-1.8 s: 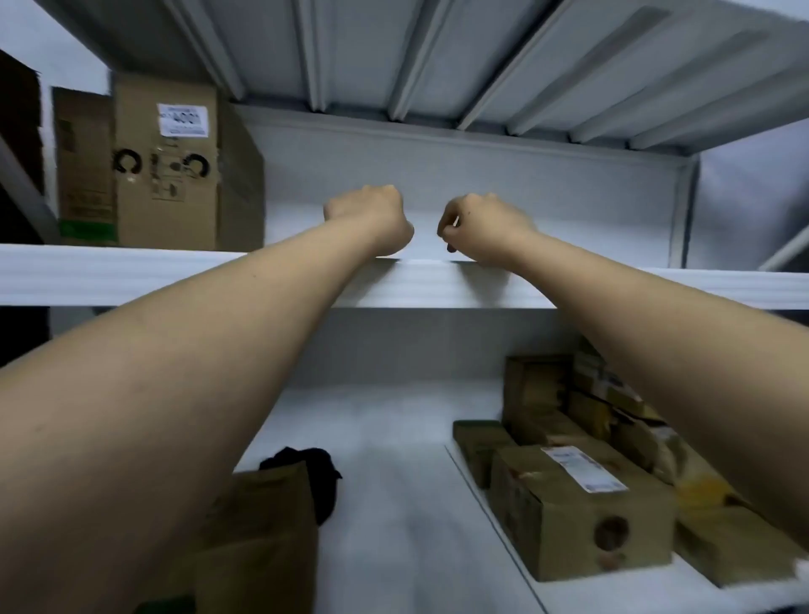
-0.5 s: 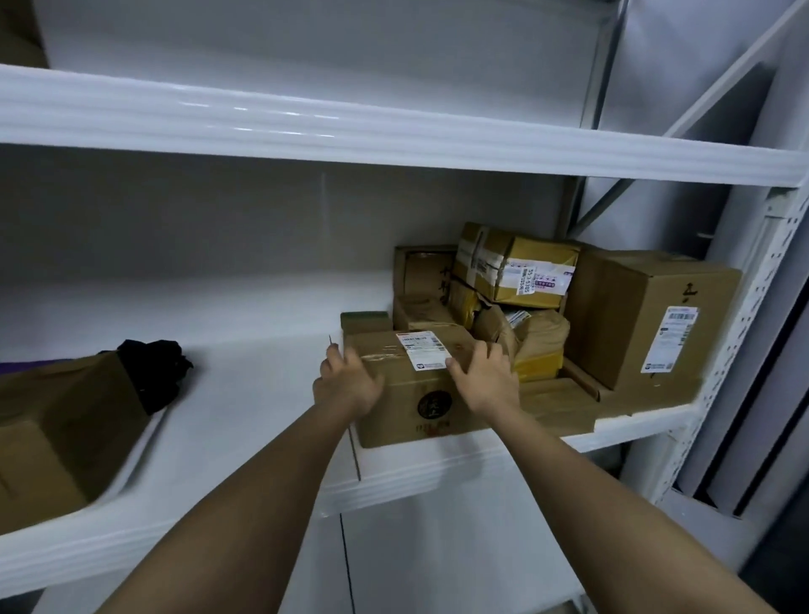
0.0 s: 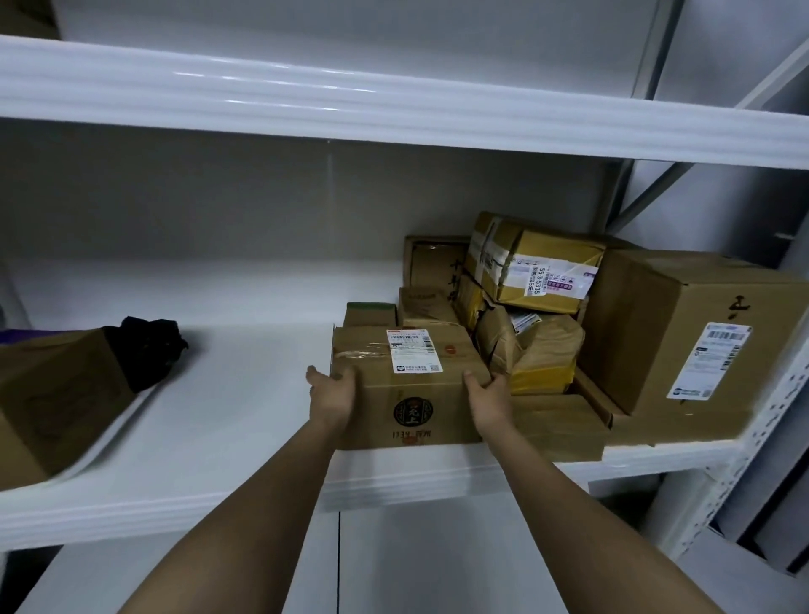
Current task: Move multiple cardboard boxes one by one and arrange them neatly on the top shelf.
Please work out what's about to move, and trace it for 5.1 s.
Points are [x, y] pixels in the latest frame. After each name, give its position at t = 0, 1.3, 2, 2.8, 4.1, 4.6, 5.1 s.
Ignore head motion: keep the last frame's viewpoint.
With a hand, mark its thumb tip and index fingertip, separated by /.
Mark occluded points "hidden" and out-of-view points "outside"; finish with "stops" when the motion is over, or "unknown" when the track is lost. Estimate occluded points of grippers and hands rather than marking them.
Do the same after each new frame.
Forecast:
medium cardboard box with round black logo: [408, 386] [376, 337] [368, 340] [354, 331] [307, 310] [323, 318] [201, 315]
left hand: [349, 362]/[310, 368] [289, 344]/[302, 345] [265, 314]/[294, 325] [290, 299]/[288, 318] [252, 300]/[223, 290] [213, 289]/[237, 292] outside/[75, 243]
right hand: [466, 367]/[485, 373] [433, 347]/[428, 357] [441, 361]/[435, 333] [420, 314]/[428, 295] [378, 273]/[378, 256] [396, 259]/[395, 240] [116, 210]/[239, 96]

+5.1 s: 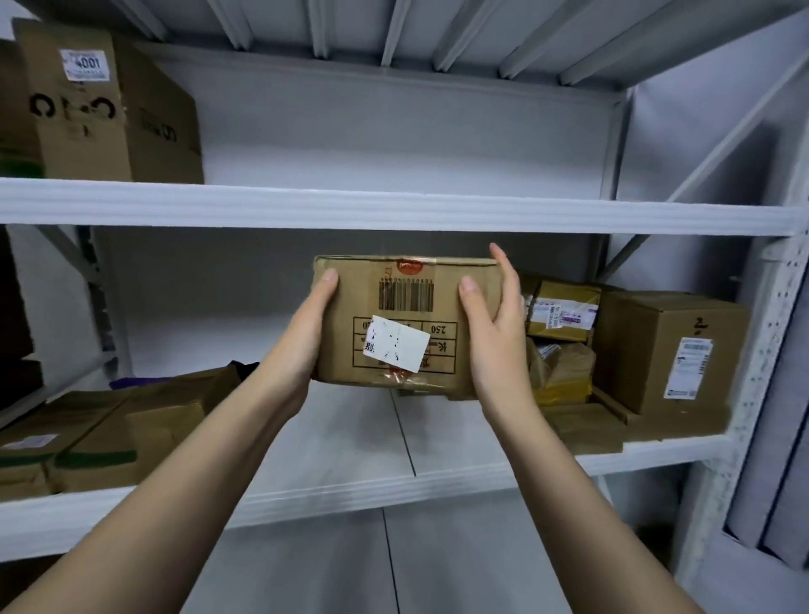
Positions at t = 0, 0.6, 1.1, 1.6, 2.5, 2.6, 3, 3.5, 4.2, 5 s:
medium cardboard box with round black logo: [404, 325] [444, 186] [376, 92] [307, 103] [232, 142] [226, 145] [213, 151] [212, 150] [208, 152] [197, 142]
left hand: [338, 270]/[372, 288] [339, 122]/[395, 144] [348, 76]/outside [248, 101]/[224, 86] [175, 145]/[153, 109] [149, 110]/[135, 98] [128, 104]/[113, 51] [118, 123]/[101, 65] [117, 128]/[99, 69] [204, 130]/[208, 107]
right hand: [463, 270]/[488, 233] [499, 95]/outside outside [308, 20]/[323, 6] [192, 121]/[210, 84] [198, 135]/[205, 83] [205, 155]/[201, 83] [212, 178]/[214, 154] [231, 186]/[238, 190] [275, 135]/[279, 136]

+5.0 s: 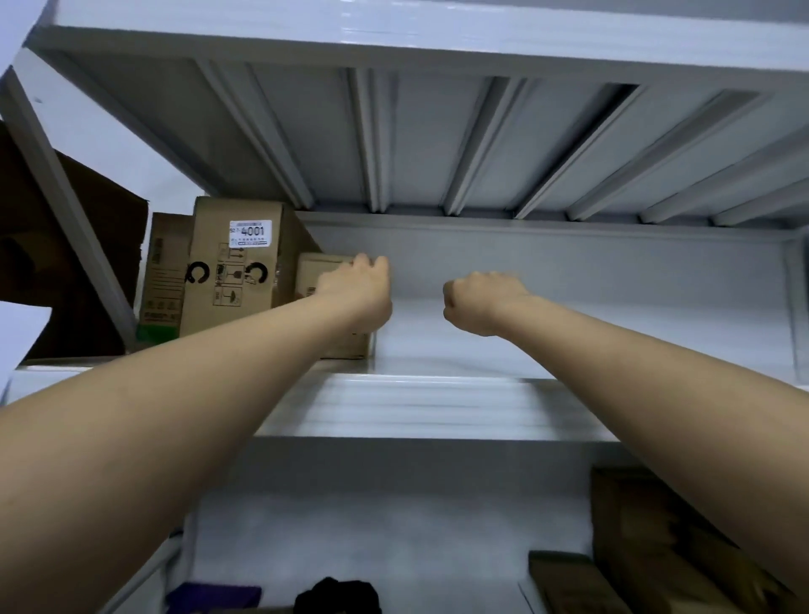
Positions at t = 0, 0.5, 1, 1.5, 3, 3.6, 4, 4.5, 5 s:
long flat cardboard box with green tape: [575, 584] [575, 584] [575, 584] [575, 584] [557, 609] outside outside [579, 588] [601, 574]
left hand: [373, 294]/[376, 268] [608, 328]/[596, 324] [770, 444]/[769, 411] outside/[759, 592] outside [621, 611]/outside [607, 596]/[608, 608] [591, 569]/[631, 606] [664, 578]/[682, 601]
right hand: [455, 296]/[452, 296] [704, 326]/[678, 329] outside outside/[807, 576] outside/[615, 603] outside [651, 613]/[639, 603] [648, 591]/[646, 560] [758, 587]/[724, 554]

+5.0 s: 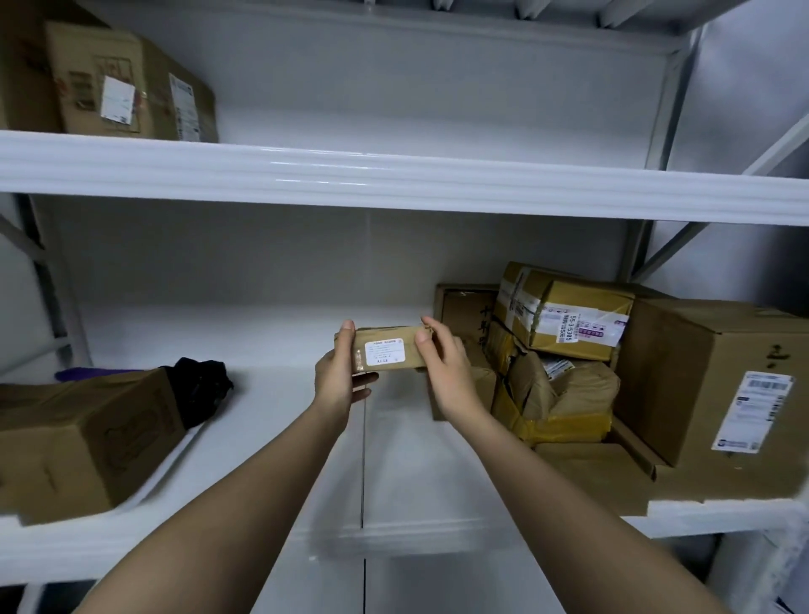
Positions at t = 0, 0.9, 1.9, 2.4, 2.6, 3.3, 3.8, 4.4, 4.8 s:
long flat cardboard box with green tape: [388, 348] [487, 259] outside outside outside outside outside outside outside
left hand: [349, 323]/[375, 342] [313, 211]/[384, 245] outside outside outside outside outside outside outside
right hand: [421, 329]/[421, 313] [391, 251]/[444, 164] outside outside outside/[1, 2] outside/[2, 76] outside/[15, 71] outside/[25, 78] [2, 77]/[24, 70]

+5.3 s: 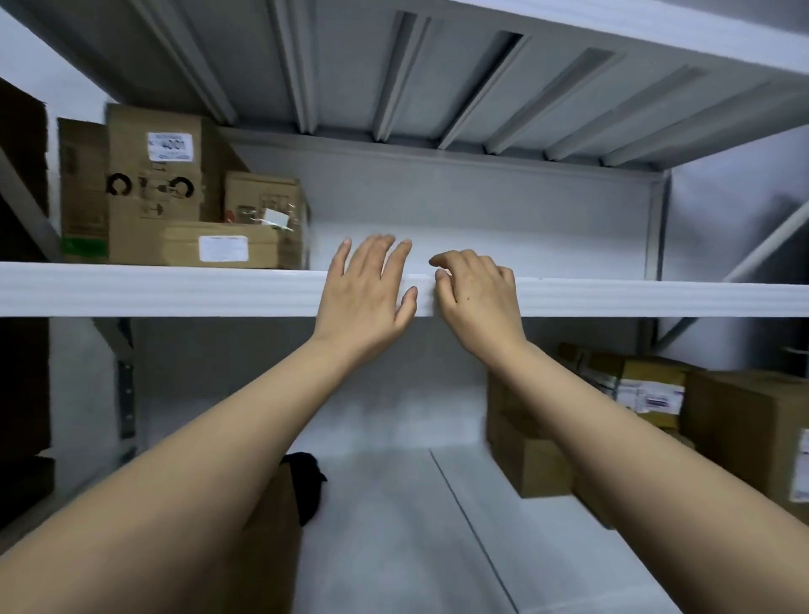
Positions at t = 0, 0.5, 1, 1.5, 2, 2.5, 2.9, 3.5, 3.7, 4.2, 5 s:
small taped brown cardboard box: [592, 500] [592, 500] [592, 500] [592, 500] [786, 532] [802, 542] [776, 527] [723, 510] [731, 503] [715, 502] [708, 510]
left hand: [409, 288]/[397, 255] [579, 372]/[554, 334] [604, 429]/[594, 393] [655, 484]/[637, 457] [697, 542]/[650, 510] [683, 528]/[659, 538] [671, 519]/[630, 510] [640, 523]/[618, 525] [647, 509]/[616, 498] [625, 509]/[602, 505] [650, 496]/[572, 497]
right hand: [445, 270]/[434, 262] [605, 359]/[591, 338] [630, 421]/[617, 403] [691, 478]/[679, 471] [714, 521]/[705, 506] [729, 530]/[735, 516] [722, 508]/[709, 497] [684, 498]/[678, 477] [692, 495]/[681, 479] [685, 508]/[693, 464] [685, 497]/[676, 497]

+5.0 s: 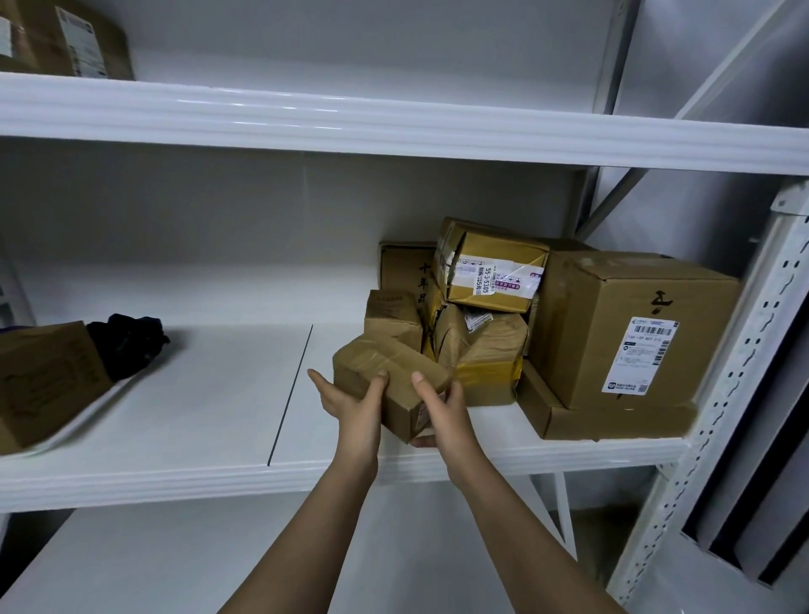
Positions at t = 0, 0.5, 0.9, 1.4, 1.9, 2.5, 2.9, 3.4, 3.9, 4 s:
small taped brown cardboard box: [392, 382] [399, 353] [368, 322] [204, 242] outside outside outside outside outside outside
left hand: [384, 368]/[314, 365] [383, 341]/[397, 346] [341, 303]/[374, 310] [127, 229]/[171, 189] outside outside outside outside outside outside
right hand: [415, 371]/[428, 373] [421, 338]/[424, 337] [384, 294]/[402, 267] [173, 225]/[232, 175] outside outside outside outside outside outside

